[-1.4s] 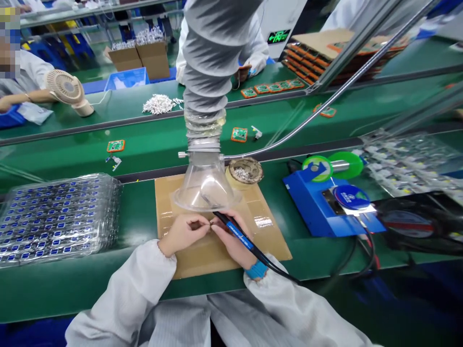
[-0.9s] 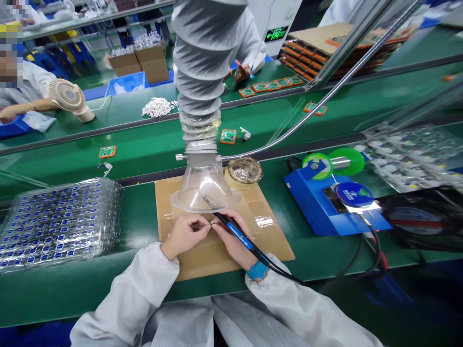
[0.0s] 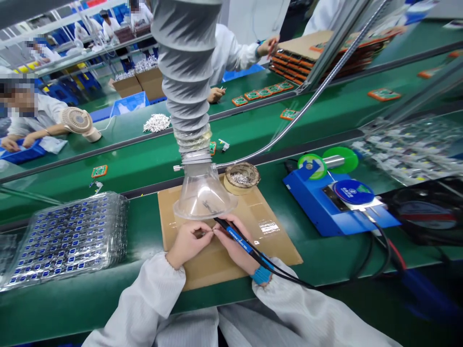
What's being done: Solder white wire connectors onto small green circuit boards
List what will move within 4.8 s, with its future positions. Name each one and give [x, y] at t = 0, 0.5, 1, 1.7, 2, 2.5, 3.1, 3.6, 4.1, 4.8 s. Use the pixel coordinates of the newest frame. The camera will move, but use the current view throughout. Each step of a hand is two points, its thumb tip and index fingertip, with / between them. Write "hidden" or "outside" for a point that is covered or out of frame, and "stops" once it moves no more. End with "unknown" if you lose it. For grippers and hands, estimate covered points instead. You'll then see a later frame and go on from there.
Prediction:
blue-handled soldering iron: [238, 238] [239, 238] [238, 237] [236, 242] [241, 238] [243, 240] [249, 248] [231, 246] [232, 244] [233, 242]
green circuit board in orange frame with wire connector: [212, 147] [212, 147] [212, 147] [212, 147] [212, 147] [163, 174] [201, 232] [200, 230] [202, 228] [202, 226]
small blue component: [213, 229] [213, 231] [216, 230] [217, 235] [218, 238] [218, 238] [218, 238] [213, 238] hidden hidden
left hand: [213, 232]/[212, 235] [212, 233]/[213, 237] [213, 231]/[213, 236] [209, 239]/[213, 241] [164, 183]/[168, 183] [163, 181]/[164, 183] [189, 233]/[201, 232] [211, 244]/[212, 247] [206, 239]/[208, 241] [207, 238]/[208, 240]
right hand: [215, 230]/[217, 219] [216, 230]/[218, 219] [217, 229]/[220, 220] [216, 234]/[218, 223] [221, 232]/[225, 223] [221, 230]/[225, 221] [224, 238]/[229, 228] [210, 241]/[215, 230] [211, 237]/[214, 226] [210, 235]/[215, 226]

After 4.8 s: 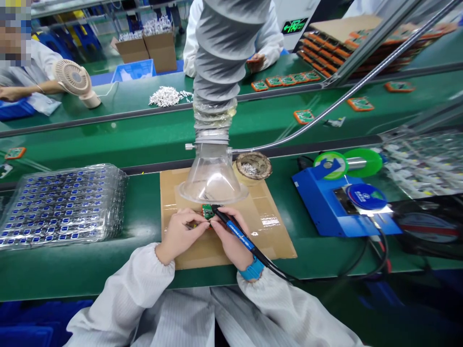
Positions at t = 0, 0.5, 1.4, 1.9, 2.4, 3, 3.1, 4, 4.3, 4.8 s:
blue-handled soldering iron: [236, 230] [233, 233] [275, 233] [277, 234] [260, 240] [258, 241] [259, 241] [264, 242] [259, 242] [266, 240]
green circuit board in orange frame with wire connector: [208, 211] [209, 211] [221, 209] stops
left hand: [208, 223]/[209, 226] [207, 224]/[206, 230] [203, 217]/[203, 226] [202, 216]/[201, 224] [203, 215]/[201, 219] stops
right hand: [213, 221]/[218, 212] [211, 224]/[216, 213] [247, 221]/[246, 213] [254, 227]/[250, 221] [239, 233]/[238, 228] [238, 232]/[238, 231] [238, 232]/[237, 231] [244, 233]/[242, 231] [238, 233]/[238, 231] [245, 232]/[243, 229]

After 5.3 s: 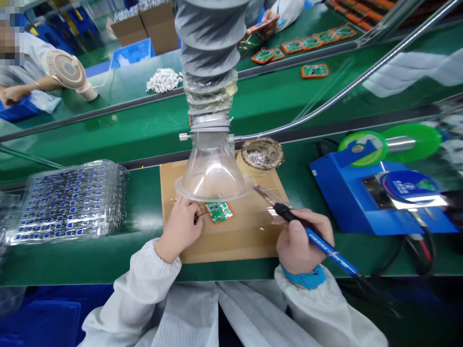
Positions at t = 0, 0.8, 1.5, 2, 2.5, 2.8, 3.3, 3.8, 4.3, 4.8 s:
blue-handled soldering iron: [313, 234] [302, 232] [301, 243] [233, 228] [239, 235] [239, 233] [232, 237] [240, 236] [234, 230] [235, 231]
green circuit board in orange frame with wire connector: [219, 210] [61, 159] stops
green circuit board in orange frame with wire connector: [272, 104] [272, 104] [172, 204] [193, 222] [195, 223] [200, 221] [201, 226] [203, 225] [200, 218] [201, 211]
small blue component: hidden hidden hidden hidden [83, 230] [75, 238] [120, 239] [211, 226] hidden hidden
right hand: [289, 219]/[288, 214] [280, 217]/[283, 211] [275, 227]/[277, 220] [217, 223]/[220, 206] [223, 229]/[224, 211] [223, 223]/[225, 206] [219, 229]/[217, 213] [218, 229]/[225, 214] [209, 225]/[218, 213] [209, 222]/[216, 210]

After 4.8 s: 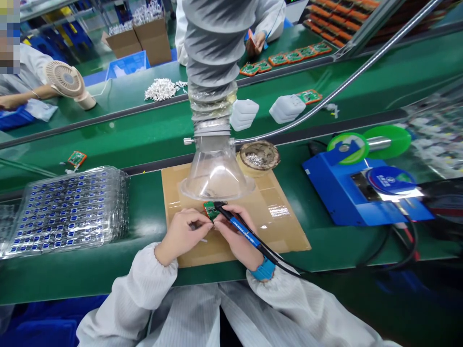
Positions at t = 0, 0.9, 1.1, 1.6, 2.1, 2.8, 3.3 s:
blue-handled soldering iron: [242, 229] [260, 240] [258, 242] [258, 242] [261, 244] [321, 216] [309, 212]
green circuit board in orange frame with wire connector: [211, 209] [214, 208] [214, 208] [215, 209] [215, 209] [214, 209] [171, 197]
left hand: [211, 224]/[212, 230] [201, 213]/[202, 221] [201, 213]/[202, 221] [200, 214]/[201, 222] [201, 214]/[201, 221] [200, 215]/[200, 222] [161, 188]/[158, 192]
right hand: [216, 222]/[222, 210] [237, 231]/[236, 226] [236, 231]/[235, 228] [235, 231]/[235, 228] [237, 232]/[237, 229] [297, 202]/[301, 196] [290, 197]/[294, 190]

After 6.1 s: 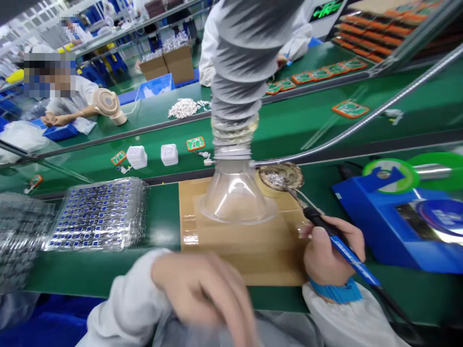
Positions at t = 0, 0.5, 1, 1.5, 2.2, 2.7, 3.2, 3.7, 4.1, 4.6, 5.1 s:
blue-handled soldering iron: [340, 244] [336, 246] [347, 250] [265, 260] [250, 254] [253, 257] [268, 253] [270, 254] [258, 252] [254, 248] [301, 259]
green circuit board in orange frame with wire connector: [195, 144] [187, 142] [181, 196] [225, 237] [231, 231] [233, 228] stops
small blue component: hidden hidden hidden hidden hidden [170, 221] [238, 239] [235, 236] hidden hidden hidden
right hand: [310, 224]/[320, 219] [306, 225]/[312, 218] [312, 228]/[317, 225] [243, 248]/[246, 231] [235, 244]/[235, 228] [238, 242]/[235, 228] [242, 240]/[247, 227] [241, 236]/[249, 228] [239, 238]/[242, 226] [245, 238]/[236, 222] [273, 246]/[269, 239]

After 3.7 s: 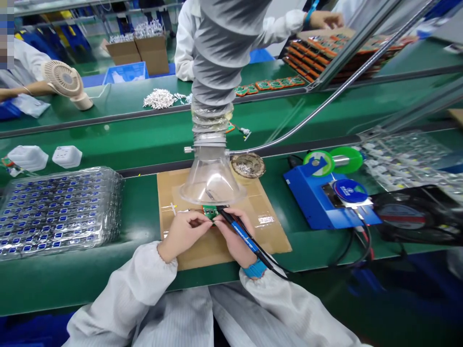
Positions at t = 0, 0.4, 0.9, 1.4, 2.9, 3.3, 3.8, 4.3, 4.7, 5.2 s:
blue-handled soldering iron: [242, 232] [232, 233] [228, 231] [264, 233] [252, 239] [252, 239] [308, 217] [295, 220] stops
green circuit board in orange frame with wire connector: [211, 212] [210, 214] [211, 215] [212, 213] [212, 212] [212, 212] [213, 213] [169, 202] [183, 133] [183, 133]
green circuit board in orange frame with wire connector: [229, 127] [229, 127] [229, 127] [229, 127] [229, 127] [229, 127] [229, 127] [229, 127] [139, 134] [161, 145]
left hand: [211, 223]/[211, 226] [203, 215]/[204, 221] [198, 218]/[200, 224] [196, 215]/[195, 224] [195, 216]/[194, 220] [196, 215]/[194, 220] [195, 217]/[196, 221] [161, 191]/[159, 196] [158, 135]/[153, 134] [153, 164]/[147, 166]
right hand: [218, 220]/[224, 213] [215, 223]/[218, 212] [221, 224]/[213, 210] [244, 226]/[241, 221] [232, 231]/[231, 228] [232, 232]/[231, 228] [287, 202]/[288, 195] [276, 206]/[277, 197] stops

